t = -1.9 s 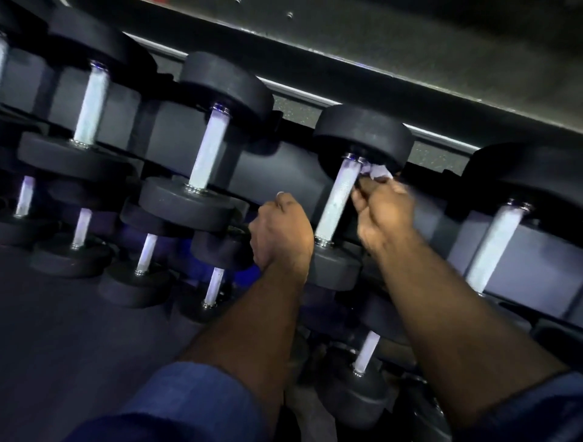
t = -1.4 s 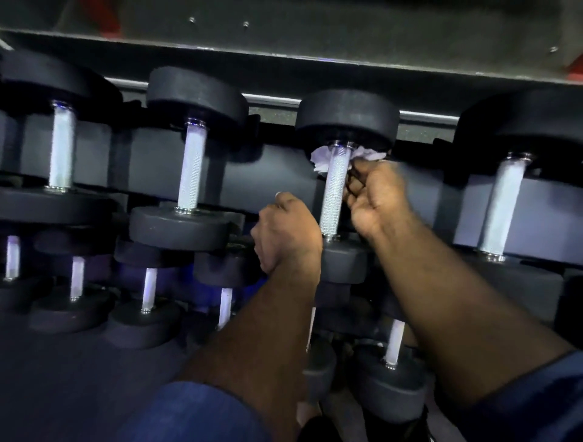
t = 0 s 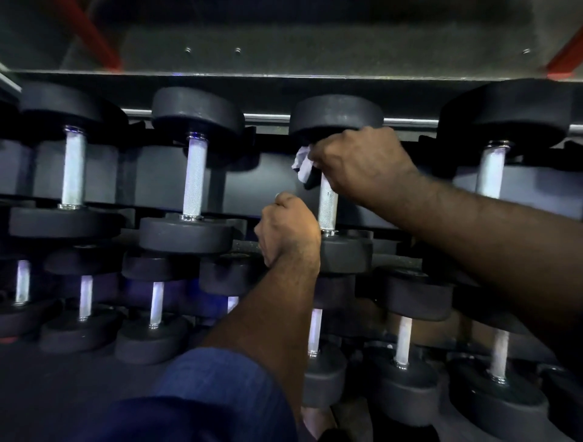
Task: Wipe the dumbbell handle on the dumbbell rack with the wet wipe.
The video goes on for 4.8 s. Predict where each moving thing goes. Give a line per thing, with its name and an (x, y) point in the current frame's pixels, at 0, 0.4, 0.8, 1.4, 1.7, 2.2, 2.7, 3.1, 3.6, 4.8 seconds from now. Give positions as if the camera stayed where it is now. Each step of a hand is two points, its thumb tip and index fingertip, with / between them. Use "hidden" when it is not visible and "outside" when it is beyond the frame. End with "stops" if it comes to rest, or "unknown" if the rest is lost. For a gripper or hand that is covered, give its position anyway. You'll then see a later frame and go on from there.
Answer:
white wet wipe: (303, 162) (301, 173) (305, 176) (304, 186) (312, 182) (320, 179) (348, 173) (344, 176) (340, 210) (184, 205)
left hand: (276, 196)/(283, 210) (274, 196)/(284, 210) (274, 197)/(281, 211) (275, 195)/(280, 210) (275, 193)/(280, 211) (275, 194)/(282, 208) (275, 191)/(291, 212) (273, 192)/(291, 212) (272, 193)/(279, 210) (130, 182)/(140, 188)
right hand: (323, 161)/(322, 159) (311, 167)/(311, 165) (315, 187)/(312, 171) (323, 197)/(313, 183) (338, 193)/(332, 186) (341, 194)/(327, 182) (339, 172)/(339, 164) (340, 196)/(330, 172) (335, 236)/(333, 222) (186, 217)/(188, 206)

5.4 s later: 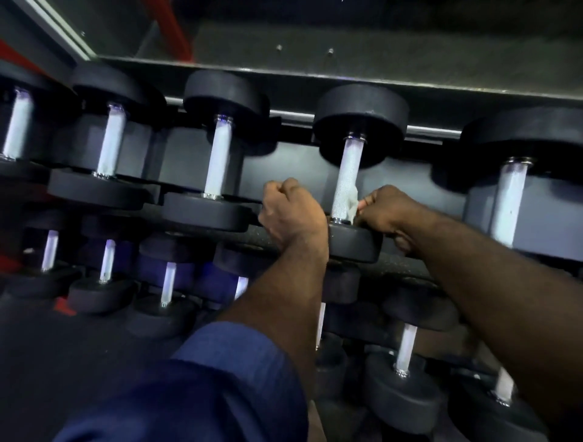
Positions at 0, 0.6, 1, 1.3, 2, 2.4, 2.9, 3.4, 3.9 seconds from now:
white wet wipe: (352, 204) (335, 219) (324, 210) (317, 203) (315, 208) (314, 206) (312, 203) (315, 205) (330, 206)
left hand: (286, 184)/(296, 191) (288, 211)/(288, 216) (290, 206)/(290, 212) (290, 208)/(290, 212) (290, 205)/(292, 211) (290, 205)/(290, 211) (291, 205)/(292, 209) (290, 206)/(293, 209) (297, 199)/(294, 203)
right hand: (357, 225)/(355, 220) (351, 222)/(340, 213) (317, 198)/(314, 200) (343, 212)/(332, 214) (321, 206)/(318, 197) (311, 200)/(311, 196) (322, 202)/(323, 194) (322, 190)/(324, 184) (346, 216)/(339, 218)

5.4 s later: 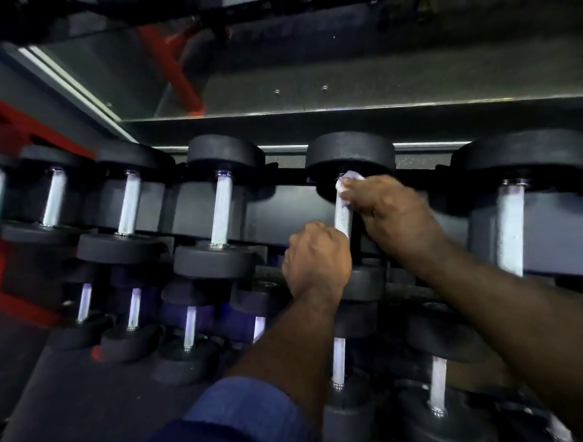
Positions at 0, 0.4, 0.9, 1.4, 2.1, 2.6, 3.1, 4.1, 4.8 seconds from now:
white wet wipe: (346, 182) (326, 183) (326, 188) (360, 195) (346, 193) (322, 182) (323, 210) (337, 188) (357, 244)
left hand: (325, 228)/(326, 233) (330, 227)/(329, 231) (327, 224)/(326, 232) (328, 225)/(328, 232) (323, 225)/(326, 232) (307, 218)/(308, 218) (299, 215)/(308, 221) (307, 213)/(315, 222) (310, 211)/(318, 224)
right hand: (362, 208)/(344, 194) (345, 210)/(330, 197) (346, 208)/(330, 203) (366, 198)/(363, 185) (355, 187)/(355, 179) (330, 210)/(329, 203) (329, 240)/(342, 241) (351, 199)/(344, 191) (363, 260)/(342, 246)

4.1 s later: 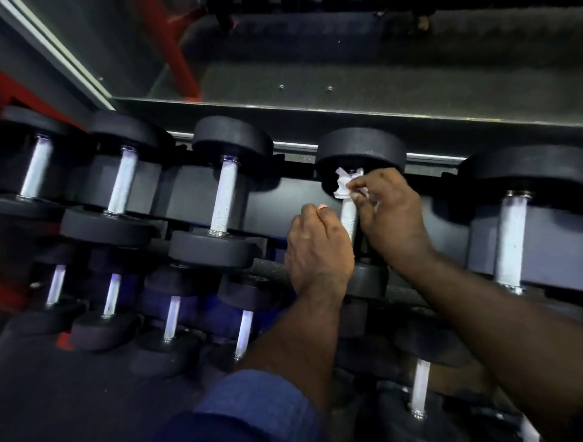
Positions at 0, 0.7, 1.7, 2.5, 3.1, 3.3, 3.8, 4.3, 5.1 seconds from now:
white wet wipe: (348, 183) (362, 242) (341, 207) (343, 201) (345, 194) (333, 201) (247, 217) (235, 225) (231, 224)
left hand: (318, 206)/(323, 216) (322, 203)/(327, 218) (319, 206)/(324, 221) (319, 210)/(321, 219) (321, 208)/(321, 217) (323, 206)/(318, 212) (221, 221)/(217, 207) (181, 208)/(185, 204) (171, 208)/(177, 207)
right hand: (361, 196)/(355, 187) (366, 258)/(346, 243) (356, 216)/(344, 204) (355, 213)/(348, 197) (359, 213)/(348, 196) (347, 212)/(336, 202) (261, 215)/(258, 205) (238, 233)/(238, 239) (232, 237)/(231, 237)

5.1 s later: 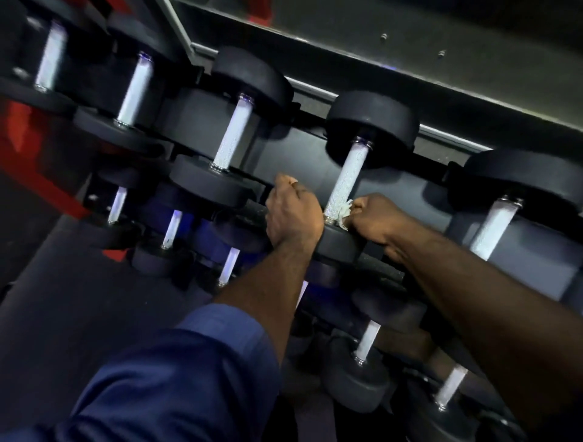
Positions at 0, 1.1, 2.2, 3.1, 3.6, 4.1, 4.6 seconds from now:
white wet wipe: (344, 212) hidden (323, 186) (345, 173) (365, 171) (346, 203) (353, 197)
left hand: (294, 185)/(295, 181) (291, 182)/(294, 183) (306, 188)/(316, 193) (314, 180)/(320, 178) (311, 183)/(318, 181) (316, 180)/(321, 180) (313, 180)/(315, 174)
right hand: (342, 226)/(342, 226) (320, 200)/(315, 197) (344, 200)/(325, 189) (368, 197)/(353, 179) (361, 181)/(358, 161) (356, 234)/(328, 193) (350, 211)/(351, 197)

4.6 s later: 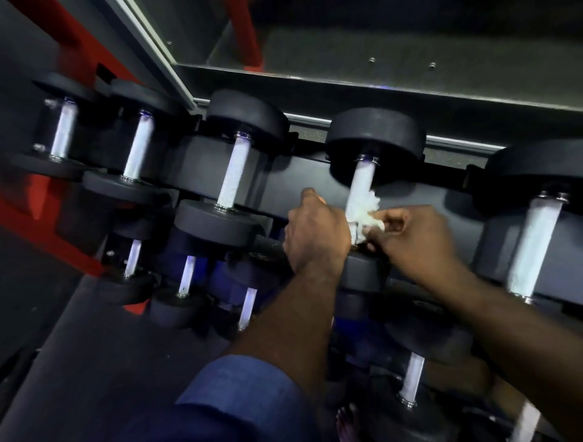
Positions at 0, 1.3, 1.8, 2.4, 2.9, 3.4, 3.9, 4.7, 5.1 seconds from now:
white wet wipe: (366, 217) (361, 165) (344, 179) (381, 170) (347, 175) (380, 174) (356, 163) (352, 186) (350, 197)
left hand: (320, 206)/(322, 199) (317, 189)/(309, 190) (316, 188)/(310, 191) (317, 187)/(310, 190) (315, 191)/(308, 194) (315, 191)/(309, 193) (315, 191)/(309, 195) (315, 181)/(313, 195) (311, 183)/(310, 195)
right hand: (366, 233)/(364, 218) (368, 187)/(338, 163) (377, 177)/(339, 161) (374, 178)/(365, 179) (365, 186)/(371, 176) (381, 170)/(376, 177) (361, 188)/(336, 167) (350, 169)/(344, 169) (363, 233)/(325, 220)

